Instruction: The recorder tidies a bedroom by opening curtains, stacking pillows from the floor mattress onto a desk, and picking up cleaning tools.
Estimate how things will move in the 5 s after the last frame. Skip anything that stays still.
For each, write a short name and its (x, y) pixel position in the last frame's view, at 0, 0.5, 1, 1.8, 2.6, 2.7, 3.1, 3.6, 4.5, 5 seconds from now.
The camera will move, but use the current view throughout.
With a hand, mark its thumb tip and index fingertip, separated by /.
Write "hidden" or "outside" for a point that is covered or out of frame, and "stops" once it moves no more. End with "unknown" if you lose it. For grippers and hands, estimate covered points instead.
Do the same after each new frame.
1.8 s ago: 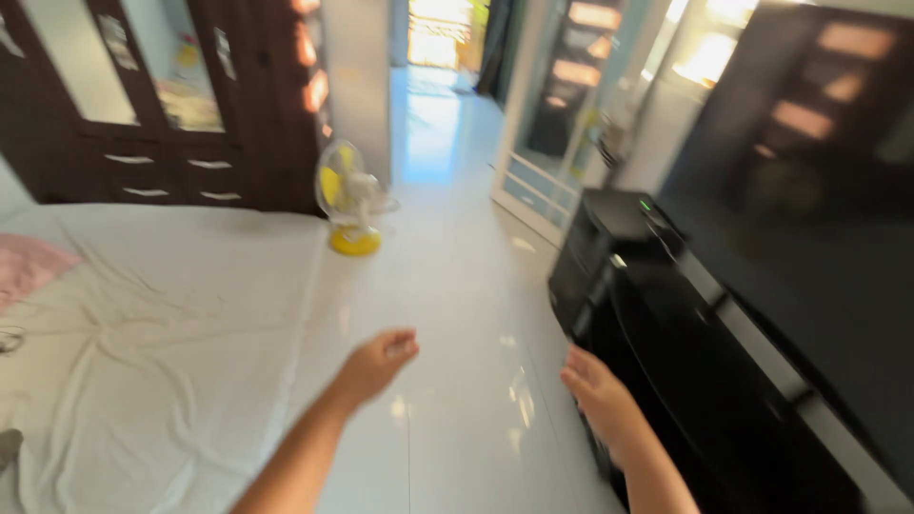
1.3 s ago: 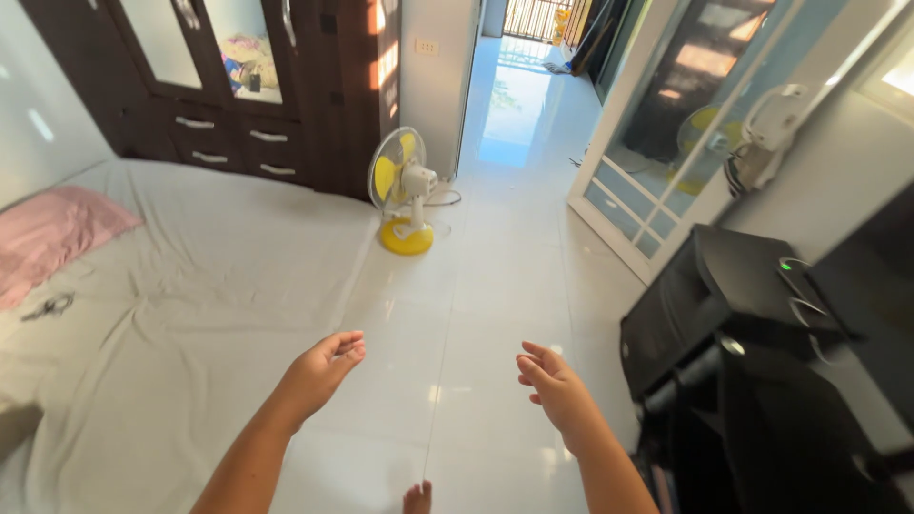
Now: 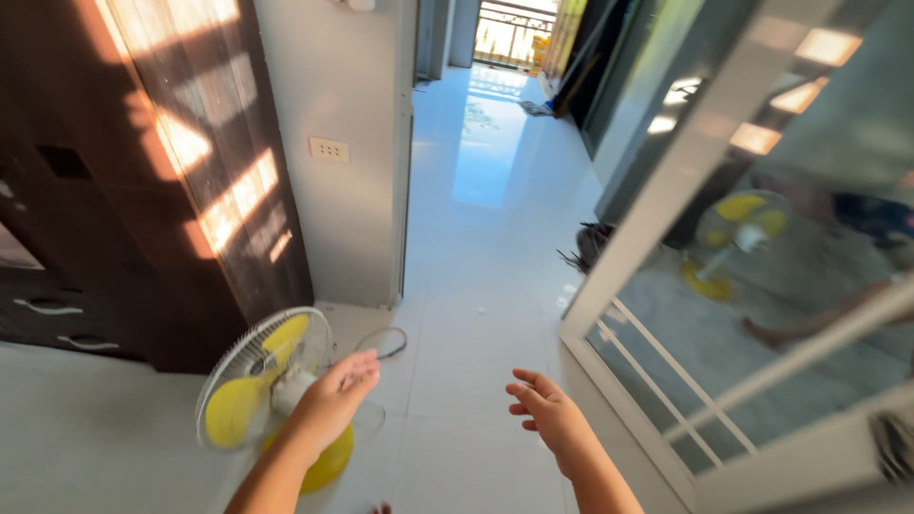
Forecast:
left hand: (375, 376)/(375, 358) (413, 189)/(411, 187) (491, 119)/(488, 124) (494, 63)/(492, 68) (498, 36)/(492, 38) (496, 31)/(490, 33) (517, 14)/(512, 16) (547, 7)/(543, 10) (558, 8)/(555, 10) (572, 19)/(570, 20)
right hand: (522, 379)/(515, 369) (533, 236)/(532, 240) (560, 148)/(556, 157) (552, 81)/(551, 89) (565, 31)/(566, 38) (564, 29)/(565, 36) (582, 27)/(584, 34) (598, 17)/(600, 23) (588, 19)/(590, 25) (598, 48)/(602, 50)

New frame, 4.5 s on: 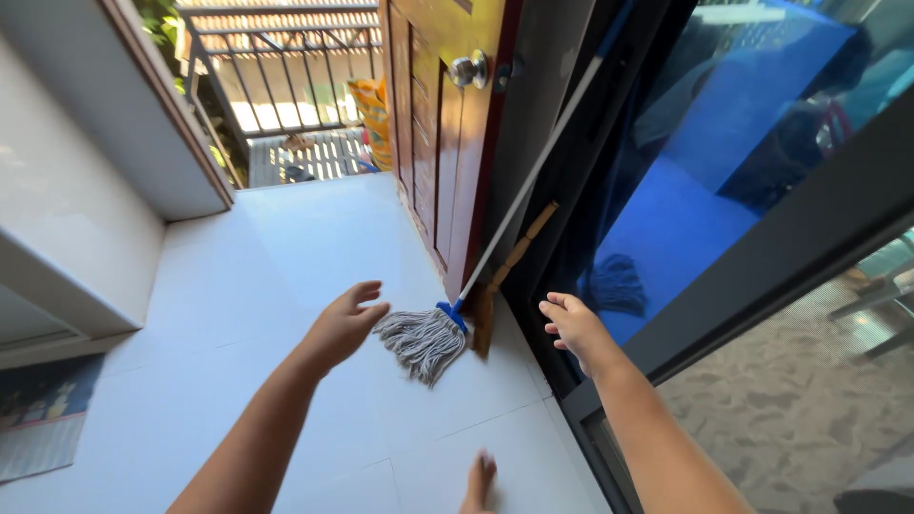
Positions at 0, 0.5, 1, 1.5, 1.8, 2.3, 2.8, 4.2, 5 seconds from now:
straw broom with a yellow-brown handle: (498, 278) (498, 278) (497, 280) (500, 319) (522, 318) (589, 437) outside hidden hidden
left hand: (385, 305)/(377, 286) (452, 224)/(443, 215) (451, 194)/(440, 192) (458, 217)/(452, 216) (494, 260)/(495, 253) (559, 417)/(601, 401) outside unknown
right hand: (544, 303)/(549, 297) (544, 224)/(554, 217) (538, 230)/(550, 214) (528, 316)/(536, 305) (558, 318)/(558, 309) (648, 395)/(612, 391) outside unknown

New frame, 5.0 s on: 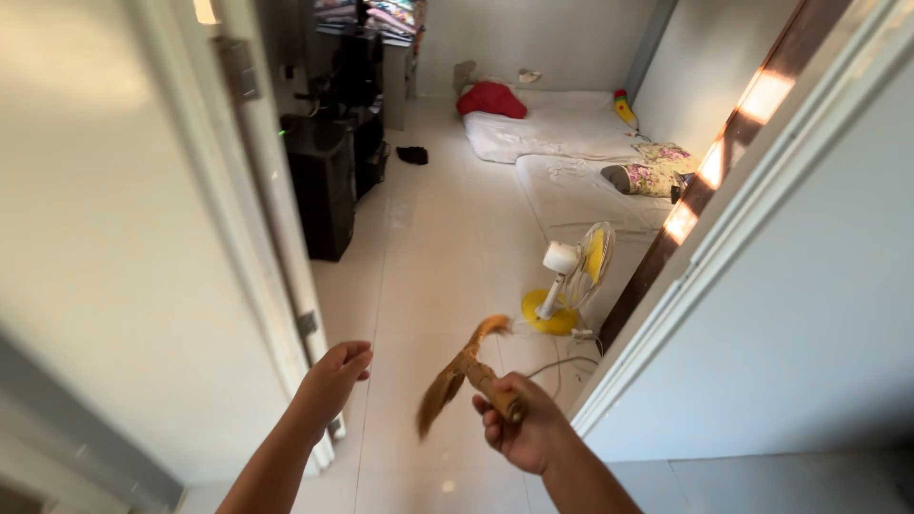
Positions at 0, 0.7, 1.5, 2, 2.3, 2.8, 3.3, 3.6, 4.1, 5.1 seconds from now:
straw broom with a yellow-brown handle: (477, 373) (526, 203) (476, 112) (484, 83) (460, 47) (447, 64) (455, 34) (450, 31) (446, 40) (448, 64)
left hand: (368, 355)/(370, 351) (499, 180)/(500, 182) (442, 74)/(444, 79) (454, 63)/(456, 67) (430, 63)/(432, 68) (419, 43)/(421, 47) (437, 38)/(439, 41) (432, 33)/(434, 37) (433, 20)/(434, 24) (437, 42)/(437, 46)
right hand: (496, 386)/(487, 390) (532, 196)/(528, 203) (486, 110)/(481, 115) (482, 84)/(483, 91) (466, 56)/(463, 63) (448, 69)/(450, 71) (463, 40)/(462, 42) (457, 49)/(458, 50) (452, 50)/(453, 52) (455, 67)/(455, 70)

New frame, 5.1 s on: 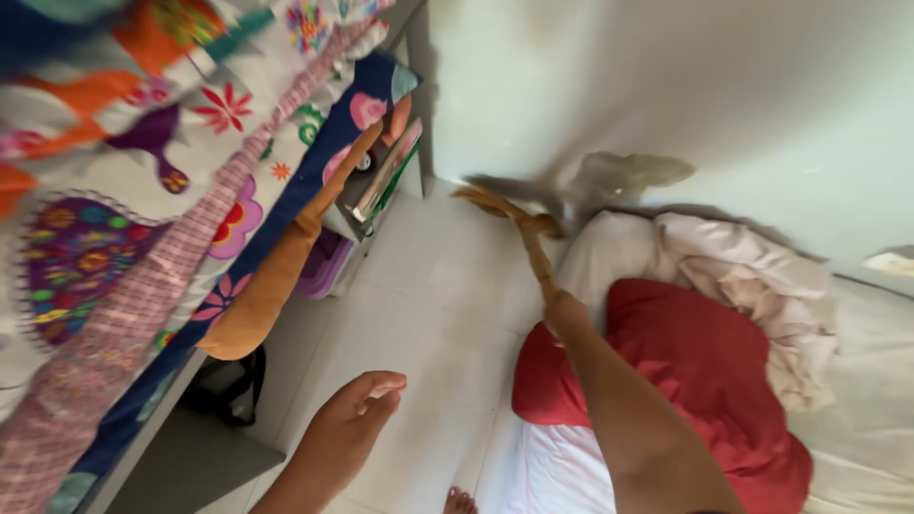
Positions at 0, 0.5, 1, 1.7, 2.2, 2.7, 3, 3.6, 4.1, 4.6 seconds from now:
straw broom with a yellow-brown handle: (536, 253) (477, 403) (543, 239) (417, 397) (517, 302) outside (491, 426) outside outside outside
left hand: (396, 395)/(405, 384) (418, 366)/(427, 357) (376, 405)/(383, 396) (389, 423)/(398, 413) outside outside outside outside outside outside
right hand: (552, 304)/(551, 299) (545, 461)/(547, 443) (529, 274)/(528, 284) (455, 464)/(448, 447) (516, 403)/(520, 383) outside outside outside outside outside

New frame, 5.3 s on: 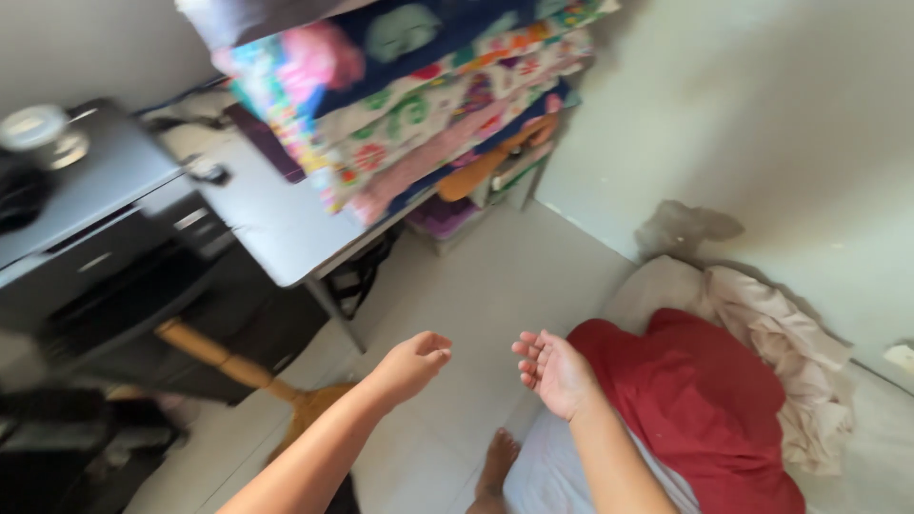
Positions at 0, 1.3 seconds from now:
left hand: (446, 354)/(447, 347) (495, 257)/(489, 252)
right hand: (544, 332)/(525, 336) (550, 238)/(540, 244)

